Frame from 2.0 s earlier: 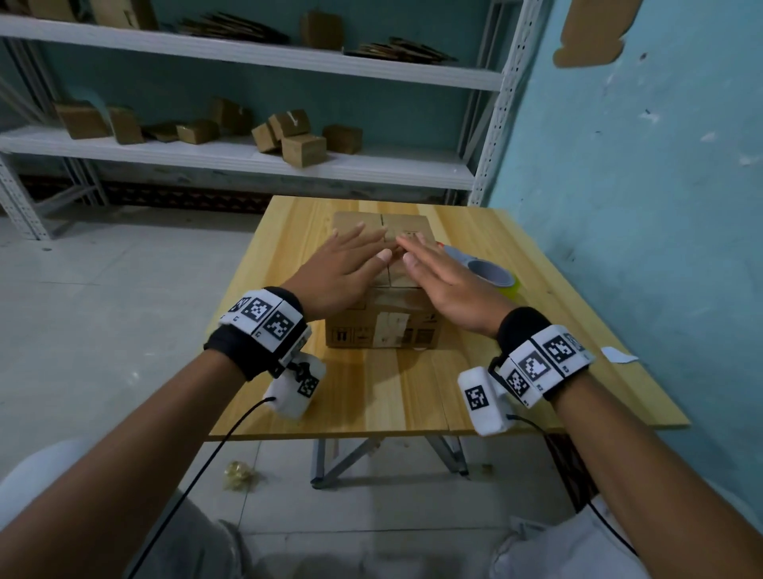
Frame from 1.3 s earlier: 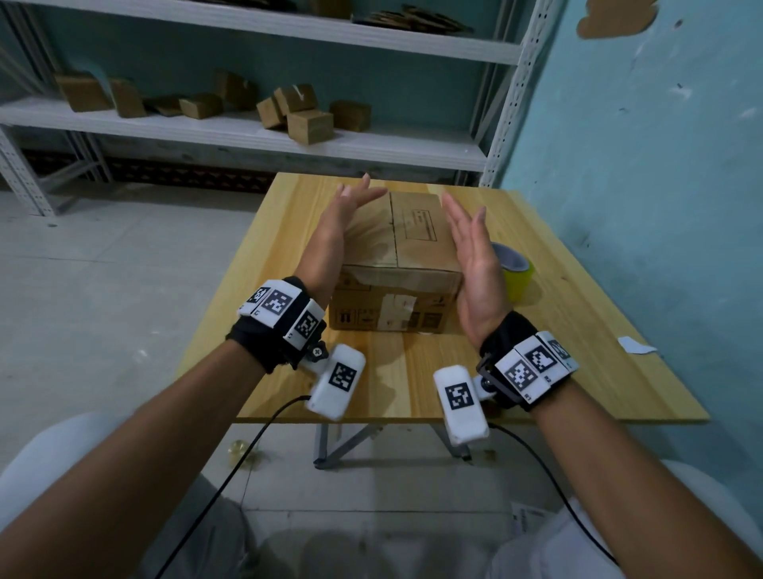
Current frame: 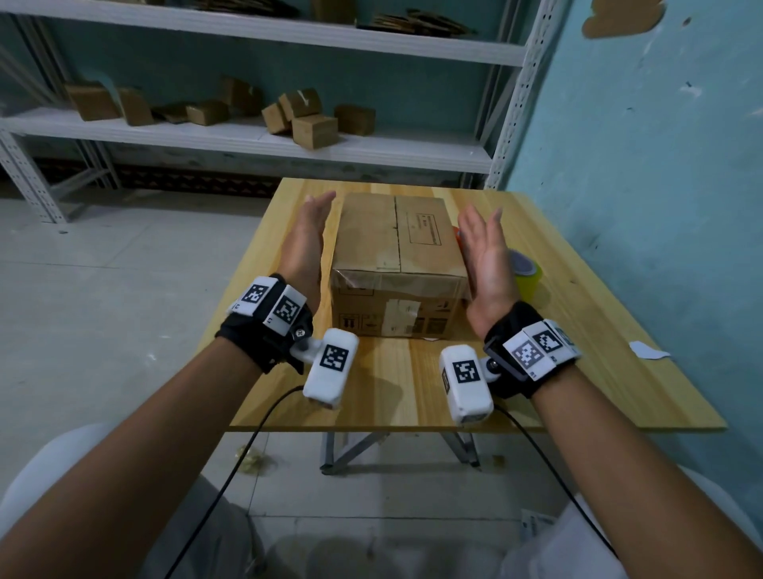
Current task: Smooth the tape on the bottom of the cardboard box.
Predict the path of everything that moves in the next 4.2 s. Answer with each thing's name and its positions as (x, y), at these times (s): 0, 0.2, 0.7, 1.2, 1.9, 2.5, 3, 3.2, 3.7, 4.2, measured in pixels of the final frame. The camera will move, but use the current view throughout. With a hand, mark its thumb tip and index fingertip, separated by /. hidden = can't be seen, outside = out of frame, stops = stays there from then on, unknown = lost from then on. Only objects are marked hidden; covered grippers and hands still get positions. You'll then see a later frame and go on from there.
left hand: (311, 200)/(337, 194) (333, 207)/(357, 217) (337, 212)/(366, 221) (326, 202)/(352, 214) (386, 223)/(361, 180) (396, 261)/(400, 225) (388, 262)/(405, 224) (385, 260)/(404, 223) (378, 258)/(398, 213) (371, 255)/(389, 209)
right hand: (497, 209)/(468, 207) (483, 213)/(451, 210) (479, 219)/(452, 211) (494, 211)/(445, 212) (433, 229)/(445, 201) (405, 264)/(414, 227) (414, 264)/(411, 228) (418, 263)/(409, 231) (428, 258)/(416, 221) (436, 256)/(425, 214)

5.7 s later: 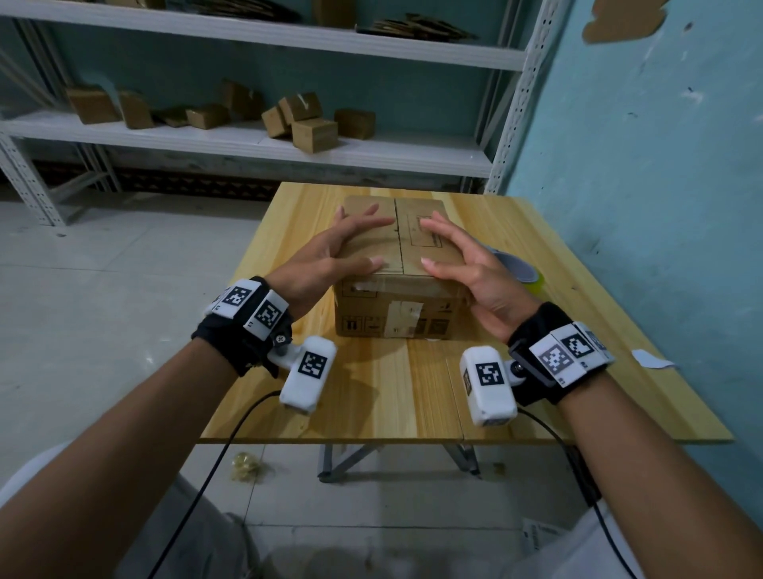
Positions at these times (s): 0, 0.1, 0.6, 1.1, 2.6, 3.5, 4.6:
left hand: (383, 266)/(393, 220) (379, 266)/(392, 219) (368, 265)/(384, 216) (363, 258)/(353, 206) (322, 244)/(337, 228) (337, 272)/(329, 247) (396, 273)/(391, 236)
right hand: (423, 263)/(420, 221) (428, 263)/(422, 221) (443, 261)/(429, 222) (449, 261)/(447, 221) (470, 254)/(455, 236) (460, 265)/(455, 237) (404, 276)/(411, 245)

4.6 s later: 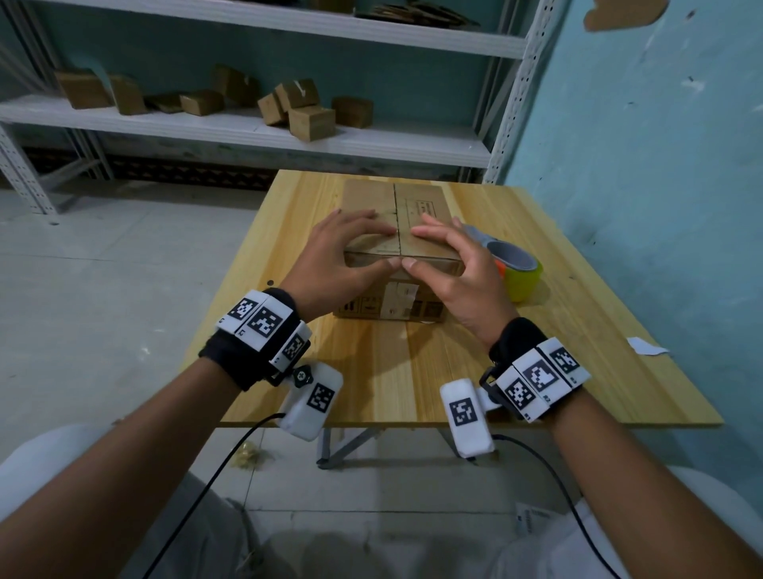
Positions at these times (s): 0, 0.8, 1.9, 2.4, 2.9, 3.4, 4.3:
left hand: (396, 259)/(392, 223) (394, 261)/(393, 224) (391, 265)/(391, 224) (392, 270)/(390, 225) (389, 273)/(390, 226) (388, 276)/(390, 225) (362, 257)/(367, 231)
right hand: (405, 263)/(411, 231) (406, 264)/(412, 232) (404, 269)/(412, 233) (404, 272)/(412, 232) (403, 276)/(413, 232) (403, 279)/(412, 232) (449, 263)/(443, 241)

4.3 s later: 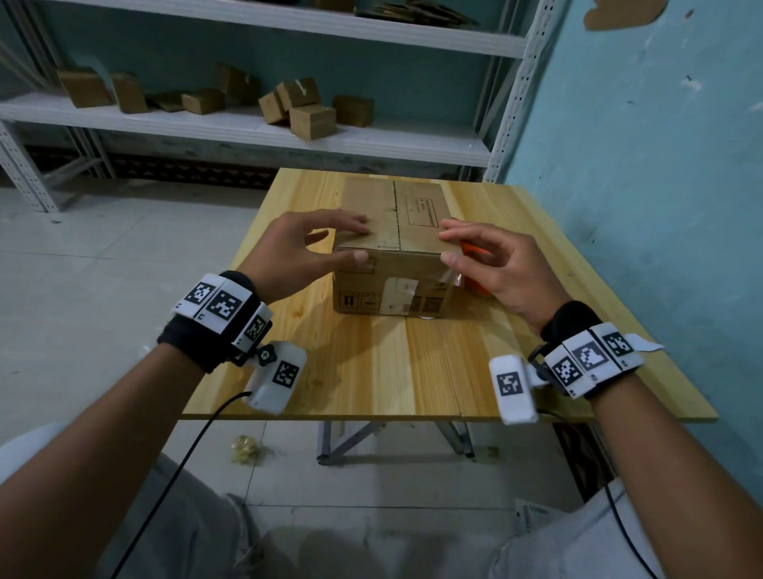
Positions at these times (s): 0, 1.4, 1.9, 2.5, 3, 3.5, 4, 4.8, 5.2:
left hand: (362, 253)/(367, 228) (351, 258)/(363, 228) (350, 262)/(364, 227) (348, 263)/(364, 227) (358, 258)/(365, 225) (372, 252)/(368, 225) (388, 251)/(370, 227) (382, 261)/(370, 228) (372, 269)/(369, 227)
right hand: (448, 260)/(442, 238) (448, 268)/(444, 235) (449, 272)/(444, 235) (447, 275)/(443, 234) (446, 265)/(443, 236) (442, 262)/(443, 238) (426, 259)/(443, 238) (439, 267)/(444, 238) (435, 271)/(444, 238)

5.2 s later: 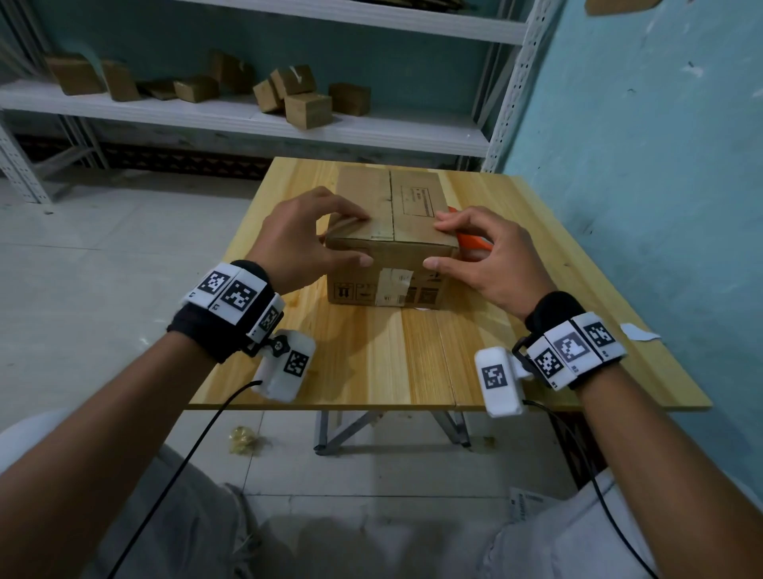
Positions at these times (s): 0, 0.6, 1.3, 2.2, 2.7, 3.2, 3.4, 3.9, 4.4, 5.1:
left hand: (367, 258)/(364, 215) (386, 246)/(368, 213) (385, 256)/(372, 213) (349, 254)/(365, 215) (337, 271)/(362, 218) (306, 251)/(358, 217) (324, 244)/(361, 217) (325, 250)/(360, 216) (330, 250)/(359, 215) (333, 262)/(356, 211)
right hand: (430, 259)/(440, 227) (410, 250)/(440, 226) (408, 263)/(440, 228) (442, 266)/(443, 228) (445, 280)/(441, 232) (470, 274)/(439, 229) (470, 271)/(439, 230) stops

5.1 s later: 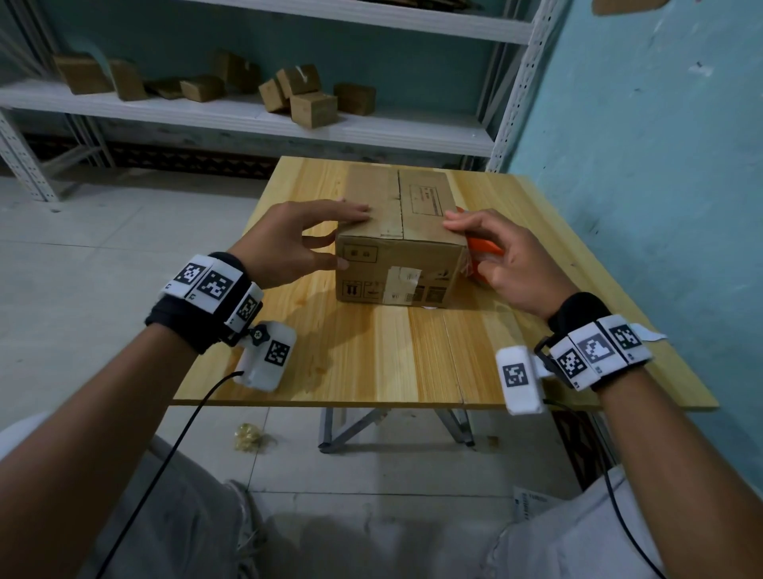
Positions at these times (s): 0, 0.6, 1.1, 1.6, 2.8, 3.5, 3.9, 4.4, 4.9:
left hand: (341, 261)/(365, 210) (347, 249)/(363, 209) (346, 254)/(362, 213) (358, 248)/(364, 211) (358, 252)/(363, 211) (330, 194)/(317, 175) (341, 196)/(330, 191) (347, 199)/(337, 189) (397, 227)/(381, 191)
right hand: (477, 264)/(447, 227) (476, 263)/(448, 227) (476, 264)/(446, 228) (450, 257)/(446, 228) (454, 260)/(446, 228) (473, 207)/(463, 193) (472, 180)/(444, 195) (455, 202)/(462, 191) (399, 245)/(422, 193)

